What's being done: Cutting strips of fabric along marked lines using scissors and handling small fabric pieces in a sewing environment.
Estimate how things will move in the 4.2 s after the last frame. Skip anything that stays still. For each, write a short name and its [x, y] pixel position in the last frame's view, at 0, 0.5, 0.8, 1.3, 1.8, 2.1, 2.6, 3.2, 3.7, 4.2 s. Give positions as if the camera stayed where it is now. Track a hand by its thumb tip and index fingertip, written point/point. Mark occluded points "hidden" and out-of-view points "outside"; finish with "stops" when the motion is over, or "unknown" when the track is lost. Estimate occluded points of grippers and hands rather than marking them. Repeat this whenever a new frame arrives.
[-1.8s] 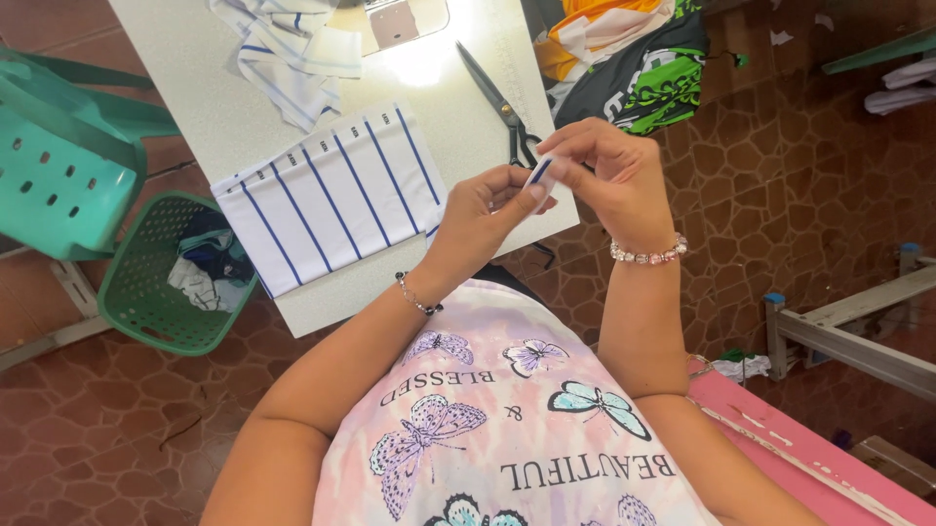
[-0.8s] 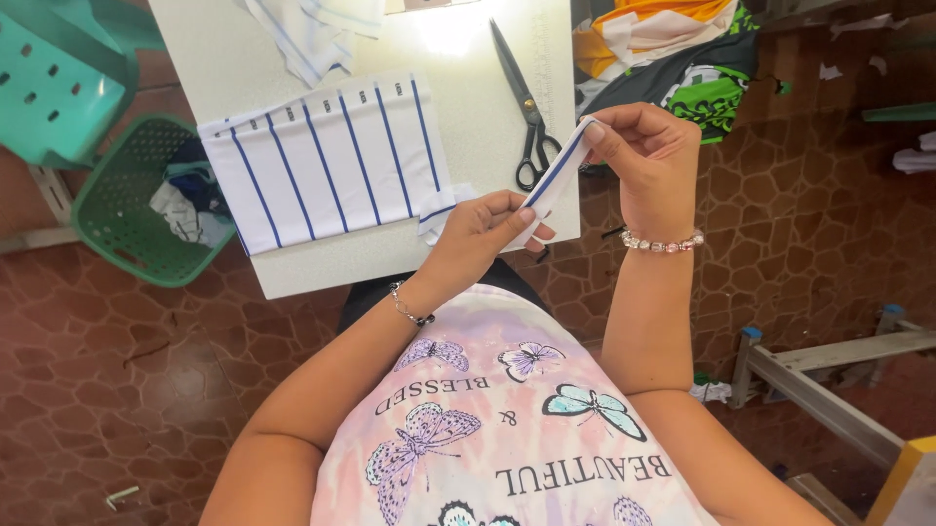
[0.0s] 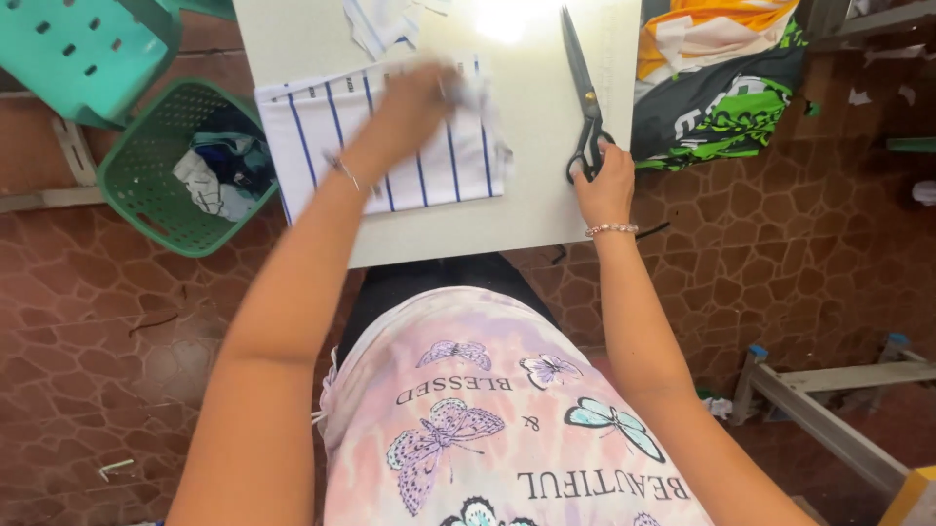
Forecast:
black tailor's scissors: [589, 102] [579, 206] [537, 278] [525, 288] [556, 269] [556, 256] [558, 250] [561, 244] [562, 245] [559, 222]
white fabric panel with blue stripes: [383, 143] [383, 143] [382, 131] [407, 149] [415, 153] [405, 160] stops
white fabric strip with blue stripe: [465, 94] [360, 13] hidden hidden hidden hidden hidden hidden hidden hidden
left hand: [451, 144]/[465, 122] [418, 101]/[428, 95] [439, 171]/[431, 114] [491, 180]/[488, 119] [509, 168]/[493, 115] stops
right hand: [578, 175]/[601, 149] [556, 265]/[569, 253] [512, 321]/[525, 327] [513, 327]/[523, 340] [552, 309]/[560, 326] [554, 297]/[565, 314] [558, 289]/[571, 306] [557, 284]/[569, 302] [556, 285]/[568, 302] [552, 259]/[566, 281]

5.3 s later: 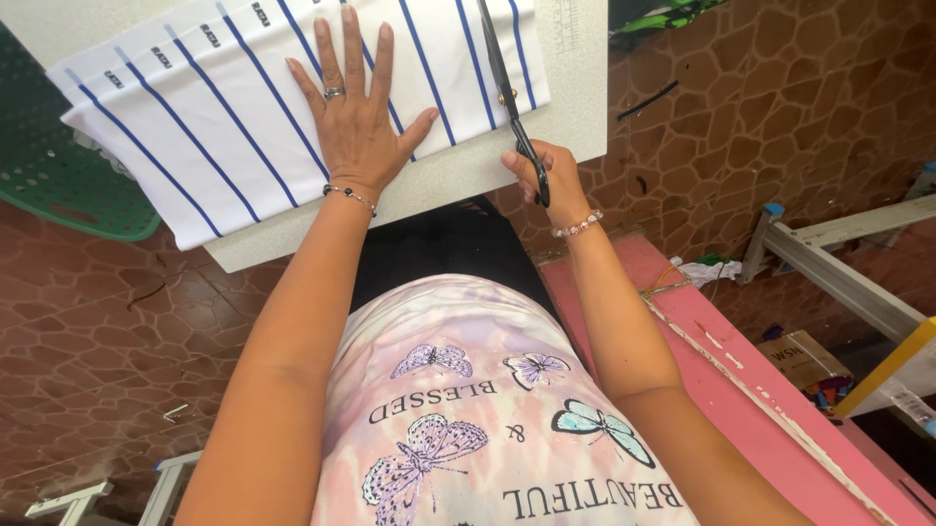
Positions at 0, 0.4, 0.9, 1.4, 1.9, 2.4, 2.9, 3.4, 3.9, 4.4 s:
black tailor's scissors: [506, 96] [506, 90] [499, 67] [513, 14] [537, 220] [501, 191] [495, 183] [490, 166] [482, 151] [476, 130]
left hand: [440, 100]/[387, 25] [441, 101]/[387, 25] [440, 102]/[387, 26] [440, 102]/[386, 24] [429, 56]/outside [413, 95]/[349, 36] stops
right hand: [501, 154]/[531, 179] [498, 148]/[531, 178] [492, 130]/[527, 158] [501, 88]/[536, 120] [546, 271]/[561, 281] [504, 242]/[523, 261] [493, 234]/[516, 252] [486, 218]/[515, 239] [478, 202]/[507, 231] [473, 186]/[504, 213]

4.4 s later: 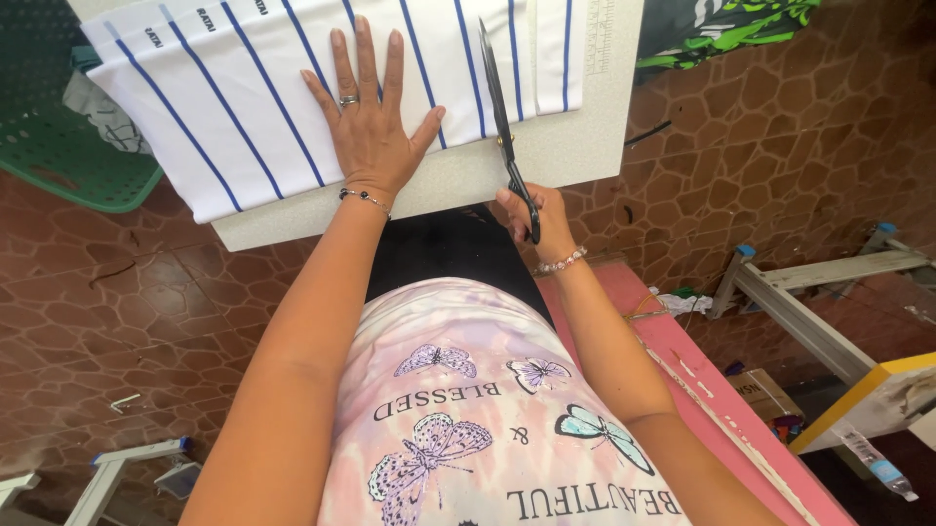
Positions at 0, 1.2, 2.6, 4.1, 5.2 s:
black tailor's scissors: [505, 139] [493, 81] [508, 61] outside outside
white fabric strip with blue stripe: hidden hidden [515, 11] [619, 31] [613, 59]
left hand: [446, 102]/[396, 34] [446, 102]/[395, 37] [445, 103]/[395, 33] [618, 39]/[599, 39] [640, 81]/[617, 76]
right hand: [495, 192]/[521, 222] [481, 141]/[511, 168] [504, 117]/[535, 148] [669, 3]/[660, 17] [649, 29]/[646, 30]

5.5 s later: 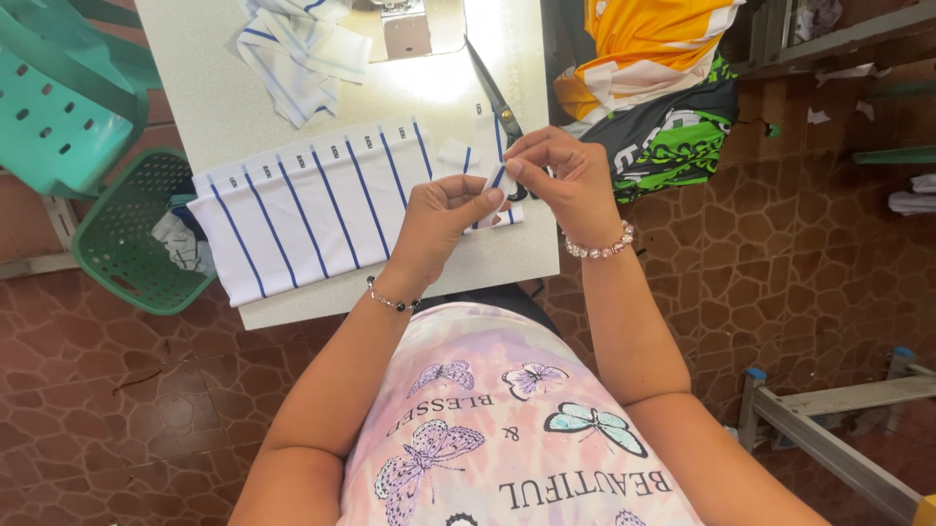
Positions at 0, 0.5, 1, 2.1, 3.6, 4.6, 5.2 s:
black tailor's scissors: [506, 115] [506, 115] [506, 115] [515, 124] [497, 327] [495, 311] [499, 298]
white fabric panel with blue stripes: [322, 209] [322, 209] [322, 209] [322, 209] [380, 208] [374, 214] [374, 214]
white fabric strip with blue stripe: [494, 149] [494, 149] [494, 149] [500, 167] hidden hidden hidden
white fabric strip with blue stripe: [499, 178] [525, 168] [504, 150] [488, 153] hidden hidden hidden
left hand: [509, 190]/[505, 190] [536, 182]/[528, 178] [514, 157]/[510, 157] [486, 193]/[491, 154] [396, 211]/[380, 175] [399, 228]/[383, 185] [404, 232]/[383, 185]
right hand: [504, 162]/[507, 164] [534, 150]/[536, 154] [526, 134]/[514, 140] [524, 190]/[535, 172] [493, 368]/[508, 385] [492, 351]/[508, 368] [496, 340]/[505, 354]

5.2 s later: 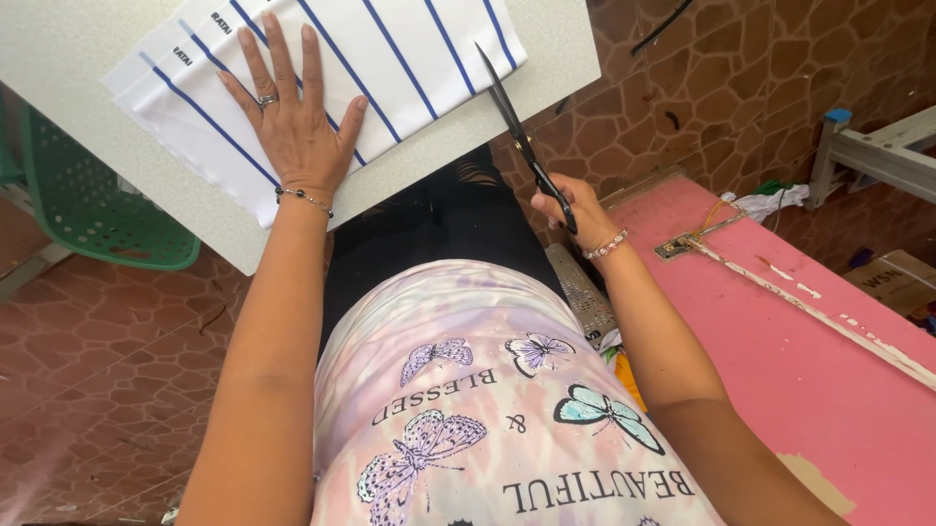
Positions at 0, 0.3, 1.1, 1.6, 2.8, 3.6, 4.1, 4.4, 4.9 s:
black tailor's scissors: [522, 142] [517, 140] [518, 139] [504, 112] [472, 43] [455, 3] [529, 158] [499, 167] [487, 147]
left hand: [367, 93]/[307, 31] [367, 91]/[306, 31] [369, 92]/[309, 31] [369, 89]/[309, 31] [372, 93]/[312, 33] [370, 93]/[312, 33] [349, 99]/[280, 38] [347, 112]/[274, 63] [345, 114]/[272, 64]
right hand: [532, 198]/[547, 209] [527, 195]/[541, 207] [523, 196]/[553, 208] [506, 168]/[541, 183] [476, 110]/[512, 129] [458, 75]/[504, 97] [546, 209]/[559, 215] [512, 218]/[535, 233] [497, 201]/[526, 218]

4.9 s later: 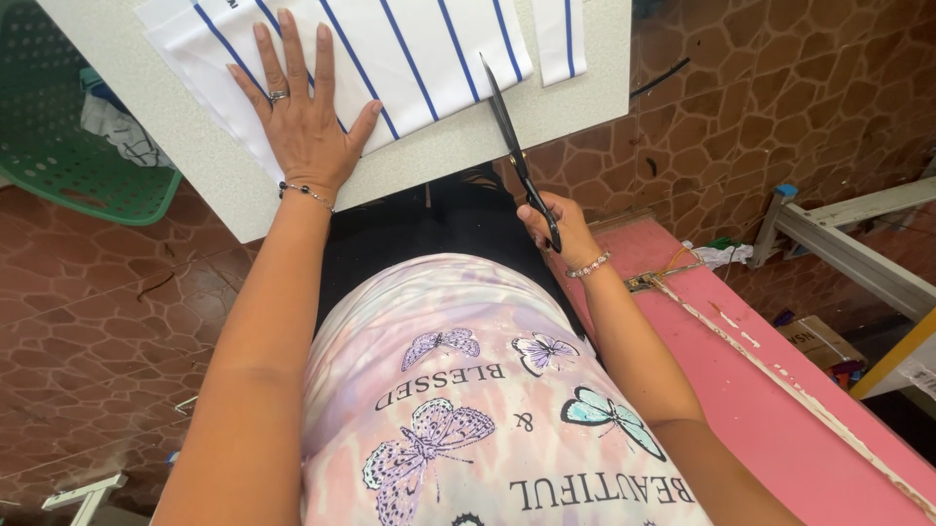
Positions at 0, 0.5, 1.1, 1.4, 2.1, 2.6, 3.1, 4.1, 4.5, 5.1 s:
black tailor's scissors: [516, 155] [518, 156] [518, 152] [508, 130] [494, 91] [488, 67] [486, 55] [533, 177] [508, 183] [489, 164]
left hand: [385, 95]/[322, 29] [386, 94]/[323, 28] [387, 94]/[324, 30] [386, 94]/[323, 29] [388, 95]/[324, 30] [389, 94]/[326, 30] [389, 94]/[326, 30] [367, 79]/[293, 18] [358, 77]/[272, 24] [366, 83]/[273, 23]
right hand: [518, 209]/[540, 229] [517, 210]/[539, 223] [515, 208]/[537, 225] [505, 182]/[535, 206] [490, 150]/[523, 174] [484, 128]/[520, 153] [483, 115]/[522, 143] [543, 231]/[559, 240] [512, 234]/[535, 252] [490, 213]/[513, 229]

